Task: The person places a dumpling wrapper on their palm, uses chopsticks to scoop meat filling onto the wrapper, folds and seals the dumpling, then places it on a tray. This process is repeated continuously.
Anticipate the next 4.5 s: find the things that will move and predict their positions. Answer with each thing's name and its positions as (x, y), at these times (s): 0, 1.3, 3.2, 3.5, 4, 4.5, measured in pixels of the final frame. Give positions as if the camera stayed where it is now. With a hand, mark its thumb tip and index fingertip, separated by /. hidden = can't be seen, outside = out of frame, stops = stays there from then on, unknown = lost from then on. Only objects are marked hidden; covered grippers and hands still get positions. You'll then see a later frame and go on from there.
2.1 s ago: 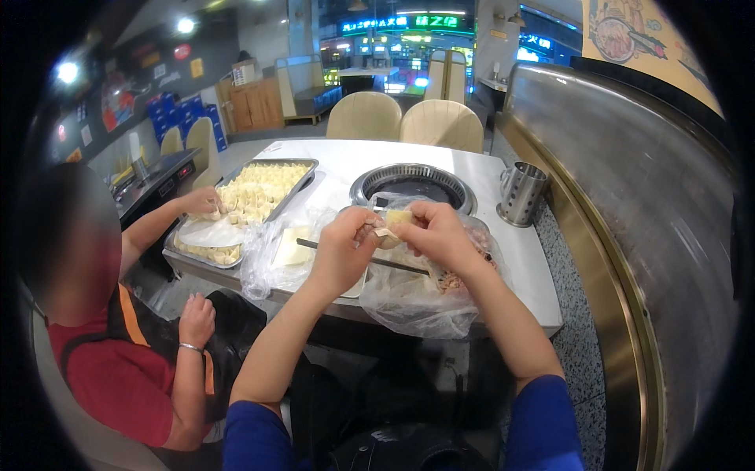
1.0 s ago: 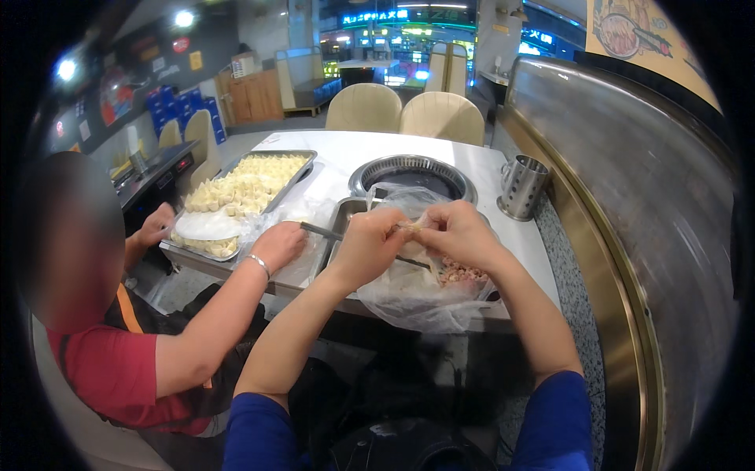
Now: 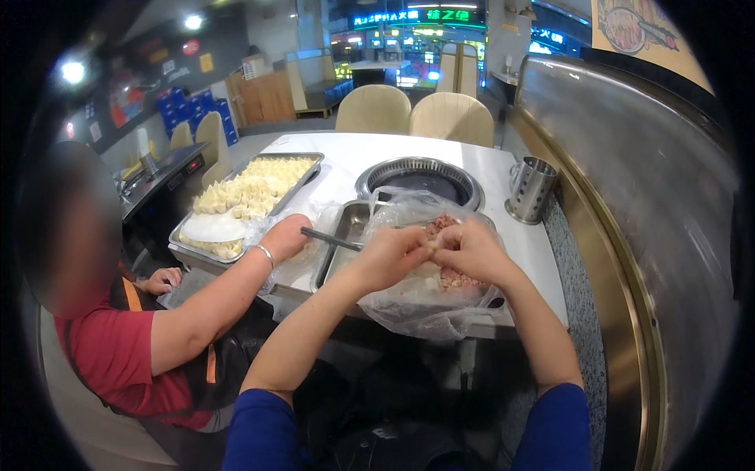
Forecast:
pale yellow dumpling: (432, 244) (372, 192) hidden hidden hidden hidden
left hand: (426, 252)/(422, 250) (366, 204)/(361, 193) (415, 213)/(416, 202) (386, 202)/(406, 175) (476, 376)/(485, 363) (471, 384)/(477, 374)
right hand: (435, 258)/(440, 260) (467, 222)/(460, 214) (487, 287)/(501, 242) (528, 270)/(541, 229) (609, 289)/(607, 265) (599, 284)/(594, 268)

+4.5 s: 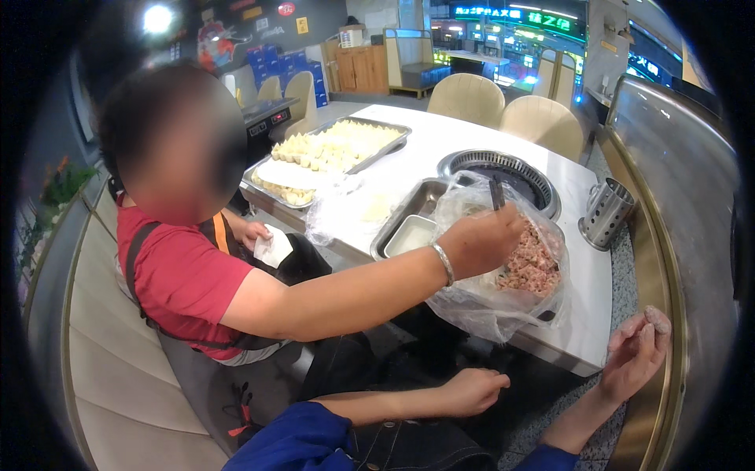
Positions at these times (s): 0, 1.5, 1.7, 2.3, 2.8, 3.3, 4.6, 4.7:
right hand: (649, 326)/(649, 308) (632, 336)/(630, 324) (634, 334)/(629, 323) (633, 338)/(628, 328) (634, 341)/(630, 329) (626, 342)/(621, 332) (620, 339)/(615, 331) (615, 338)/(609, 329)

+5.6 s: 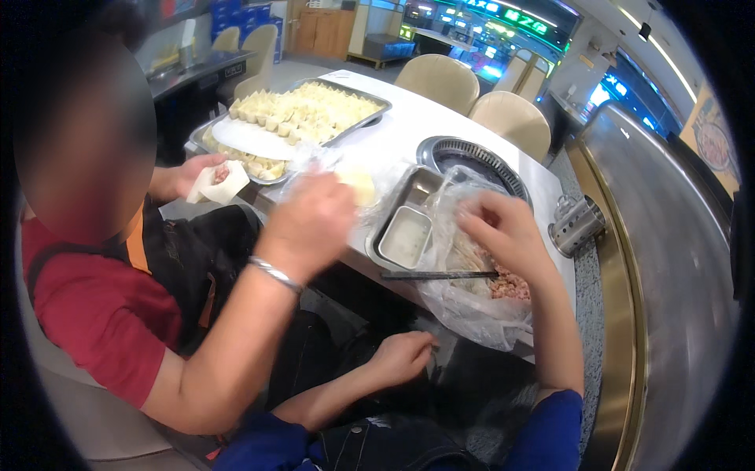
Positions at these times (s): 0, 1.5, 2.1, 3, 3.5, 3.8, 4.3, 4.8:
pair of black chopsticks: (439, 276) (442, 279) (574, 248) (575, 265) (548, 299) (559, 287) (599, 275) (473, 194)
pale yellow dumpling wrapper: hidden (341, 196) (369, 226) (442, 267) (469, 257) (490, 263) (457, 244) (448, 235)
left hand: (429, 350)/(433, 343) (307, 183)/(328, 166) (334, 211)/(365, 190) (415, 244)/(446, 236) (444, 226)/(471, 224) (467, 235)/(502, 231) (426, 215)/(458, 209) (426, 190)/(457, 191)
right hand: (464, 220)/(466, 217) (463, 290)/(459, 272) (554, 239)/(546, 240) (569, 247)/(554, 249) (553, 295)/(542, 288) (573, 278)/(559, 273) (617, 269)/(601, 263) (462, 223)/(466, 218)

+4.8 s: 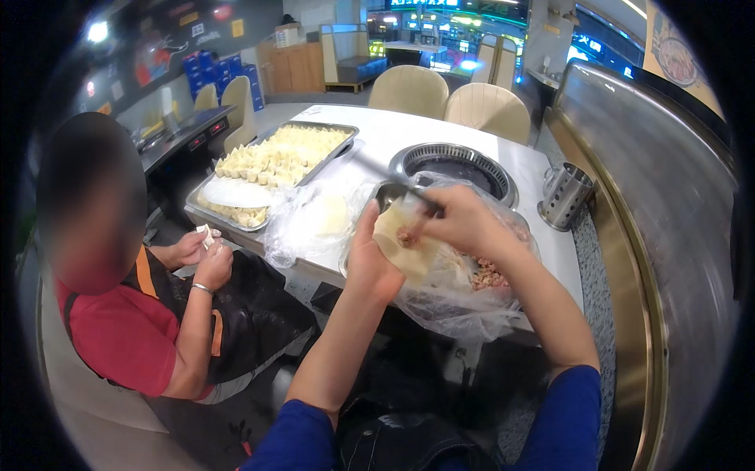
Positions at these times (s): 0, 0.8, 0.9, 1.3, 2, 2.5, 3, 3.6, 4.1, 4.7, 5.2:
pair of black chopsticks: (420, 198) (413, 203) (422, 200) (428, 201) (431, 208) (421, 213) (399, 248) (406, 189) (443, 191) (471, 182) (492, 172)
pale yellow dumpling wrapper: (405, 241) (390, 230) (392, 220) (391, 217) (390, 222) (384, 223) (376, 219) (322, 258) (366, 246) (368, 250) (376, 207)
left hand: (374, 205)/(407, 199) (373, 195)/(386, 175) (377, 197)/(392, 179) (377, 206)/(388, 188) (376, 208)/(393, 194) (384, 218)/(393, 193) (371, 221)/(384, 199) (311, 248)/(323, 228) (356, 225)/(384, 216) (357, 227)/(385, 216) (343, 181)/(374, 177)
right hand: (412, 227)/(419, 222) (388, 220)/(398, 209) (393, 214)/(401, 204) (400, 207)/(406, 203) (403, 217)/(413, 208) (398, 225)/(412, 209) (400, 245)/(389, 224) (387, 200)/(397, 209) (477, 173)/(458, 181) (481, 167)/(470, 176) (499, 152)/(485, 163)

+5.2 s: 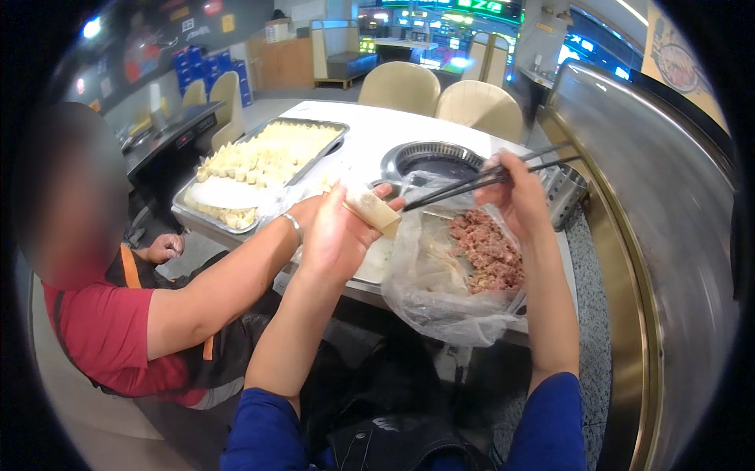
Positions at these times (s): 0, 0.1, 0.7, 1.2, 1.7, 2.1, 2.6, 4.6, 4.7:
pair of black chopsticks: (495, 175) (483, 183) (463, 148) (316, 181) stops
pale yellow dumpling wrapper: (372, 208) (382, 209) (362, 268) (327, 287) (336, 222) (414, 195) (493, 184) (535, 194) (535, 196)
left hand: (338, 181)/(369, 177) (348, 180)/(382, 179) (333, 252)/(347, 232) (302, 279)/(318, 257) (305, 215)/(326, 191) (387, 184)/(413, 166) (476, 169)/(496, 147) (534, 192)/(536, 189) (532, 191)/(534, 192)
right hand: (499, 153)/(485, 165) (485, 159)/(471, 173) (450, 133)/(445, 152) (342, 188)/(341, 188) (346, 162)/(356, 159) (437, 218)/(435, 190) (517, 199)/(507, 194) (544, 207)/(541, 209) (545, 209)/(542, 210)

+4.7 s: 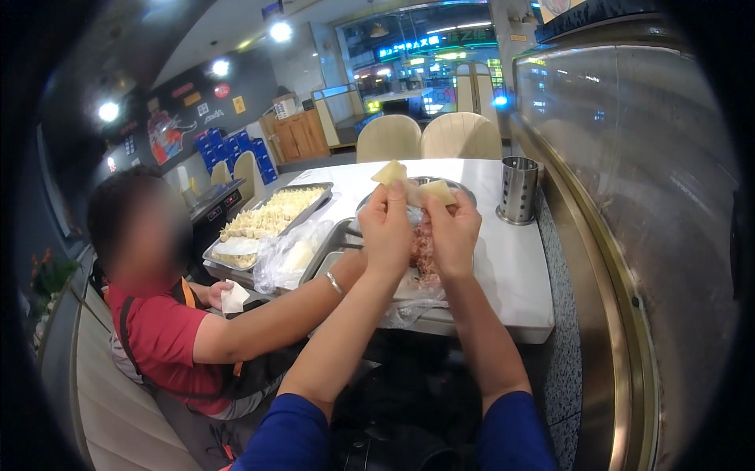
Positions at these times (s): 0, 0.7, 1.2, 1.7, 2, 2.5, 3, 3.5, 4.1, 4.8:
pale yellow dumpling wrapper: (412, 187) (430, 209) (425, 221) (434, 234) (432, 237) (434, 241) (437, 244) (442, 244) (438, 249) (440, 254)
left hand: (398, 183)/(412, 185) (409, 226)/(419, 212) (411, 229)/(408, 221) (424, 236)/(418, 228) (423, 239)/(411, 235) (423, 241)/(416, 240) (427, 248)/(422, 244) (427, 254)/(424, 251) stops
right hand: (429, 195)/(429, 197) (437, 205)/(431, 211) (430, 230)/(434, 231) (433, 252)/(443, 244) (438, 246)/(437, 242) (441, 246)/(439, 244) (443, 250)/(446, 247) (444, 253)/(449, 252) stops

